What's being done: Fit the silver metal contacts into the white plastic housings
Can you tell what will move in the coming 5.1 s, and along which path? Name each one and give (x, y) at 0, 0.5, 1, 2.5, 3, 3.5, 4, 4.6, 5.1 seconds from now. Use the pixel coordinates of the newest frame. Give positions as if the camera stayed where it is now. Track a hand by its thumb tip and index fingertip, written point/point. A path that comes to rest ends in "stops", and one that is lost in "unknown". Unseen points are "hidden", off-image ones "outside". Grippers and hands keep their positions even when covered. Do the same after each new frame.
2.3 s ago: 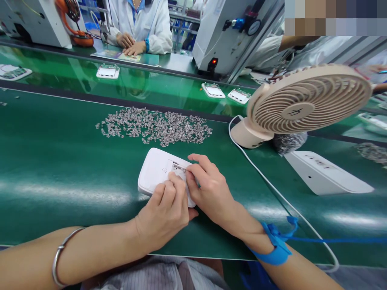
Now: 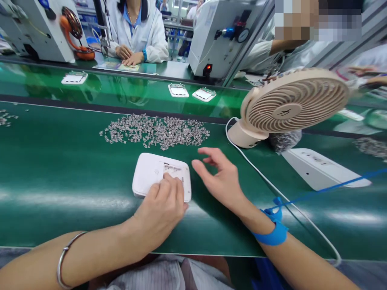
white plastic housing: (161, 177) (37, 162) (13, 160) stops
white plastic housing: (320, 170) (316, 169) (331, 188) (177, 183) (177, 183) (181, 195) (176, 195) (183, 166) (174, 174)
left hand: (181, 196)/(176, 177) (79, 155)/(58, 158) (160, 159)/(153, 151) (165, 154)/(160, 151) (165, 153)/(161, 149) (181, 169)/(176, 167) (173, 159)/(171, 171) (172, 172)/(166, 162) (182, 190)/(184, 179)
right hand: (198, 160)/(197, 153) (302, 168)/(328, 170) (299, 192)/(323, 181) unknown

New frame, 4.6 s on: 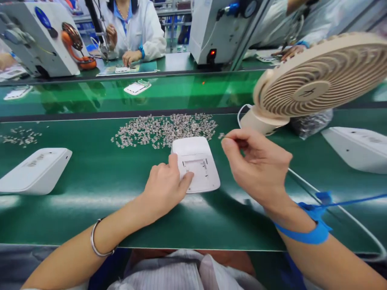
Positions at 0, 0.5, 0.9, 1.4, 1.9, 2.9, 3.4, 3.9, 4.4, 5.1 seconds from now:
white plastic housing: (195, 164) (187, 173) (187, 172) (187, 172) (188, 172) (188, 172) (133, 188) (77, 178) stops
white plastic housing: (360, 149) (360, 149) (360, 149) (360, 149) (360, 149) (360, 149) (360, 149) outside (211, 177) (208, 172)
left hand: (185, 172)/(178, 161) (197, 189)/(198, 177) (197, 192)/(199, 176) (201, 190)/(202, 173) (203, 190)/(203, 173) (202, 190)/(205, 172) (162, 190)/(165, 171) (159, 189)/(160, 170) (221, 219)/(236, 193) (215, 207)/(224, 183)
right hand: (226, 141)/(222, 147) (209, 157)/(207, 162) (205, 160)/(199, 166) (205, 160)/(201, 165) (210, 167)/(201, 165) (206, 162)/(203, 159) (320, 140)/(345, 134) outside (245, 159)/(234, 148) (213, 128)/(211, 128)

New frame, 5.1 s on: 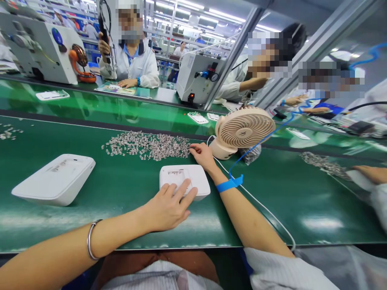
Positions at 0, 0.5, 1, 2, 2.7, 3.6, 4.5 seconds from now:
white plastic housing: (184, 180) (182, 178) (173, 177) (156, 183) (157, 184) (124, 199) (48, 177)
white plastic housing: hidden hidden hidden hidden hidden (266, 162) (220, 198)
left hand: (188, 210)/(196, 190) (175, 197)/(167, 172) (180, 202)/(174, 180) (179, 203)/(169, 180) (176, 199)/(170, 182) (149, 206)/(147, 187) (184, 223)/(191, 186)
right hand: (191, 149)/(189, 149) (201, 146)/(199, 146) (187, 163)/(182, 162) (175, 178)/(172, 182) (177, 187)/(171, 182) (220, 172)/(224, 164) (227, 211)/(233, 188)

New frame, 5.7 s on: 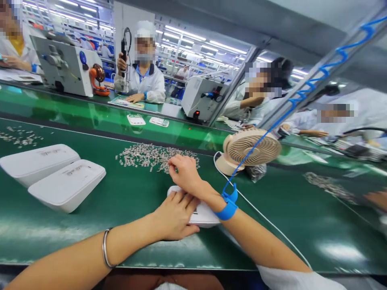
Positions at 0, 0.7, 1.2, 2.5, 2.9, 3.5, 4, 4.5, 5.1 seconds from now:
white plastic housing: (197, 207) (188, 184) (205, 191) (186, 188) (186, 188) (186, 190) (184, 190) (184, 190) (162, 197)
left hand: (198, 229)/(198, 197) (183, 194)/(179, 176) (189, 214)/(200, 193) (190, 211)/(187, 197) (194, 214)/(192, 198) (196, 212)/(193, 198) (197, 212)/(193, 197) (197, 212)/(194, 195) (182, 201)/(175, 195)
right hand: (173, 165)/(168, 166) (206, 176)/(198, 173) (209, 175)/(201, 175) (197, 185)/(194, 189) (198, 185)/(196, 189) (203, 189)/(194, 189) (201, 193)/(191, 190) (197, 190)/(194, 185) (195, 181)/(193, 179)

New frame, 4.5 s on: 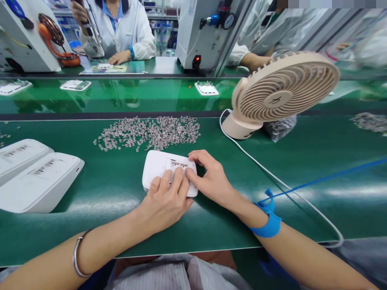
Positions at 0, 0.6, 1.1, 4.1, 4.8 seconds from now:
white plastic housing: (170, 173) (143, 185) (75, 185) (72, 175) (72, 175)
left hand: (190, 194)/(186, 175) (170, 185)/(162, 179) (111, 163)/(111, 169) unknown
right hand: (189, 168)/(186, 163) (186, 158)/(185, 155) (185, 163)/(182, 163) (187, 153)/(185, 145) (233, 132)/(235, 124)

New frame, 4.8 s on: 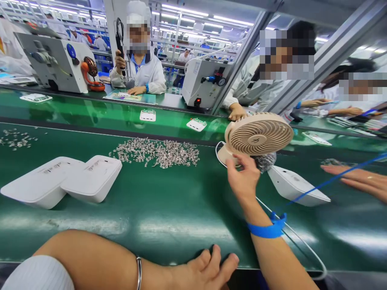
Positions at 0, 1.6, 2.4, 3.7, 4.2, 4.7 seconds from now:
white plastic housing: (296, 186) (198, 190) (200, 192) (201, 192) (189, 183) (174, 190)
left hand: (224, 284)/(230, 267) (216, 250)/(210, 210) (216, 250)/(212, 211) (216, 250)/(213, 212) (192, 200)/(182, 188) (191, 215)/(196, 194)

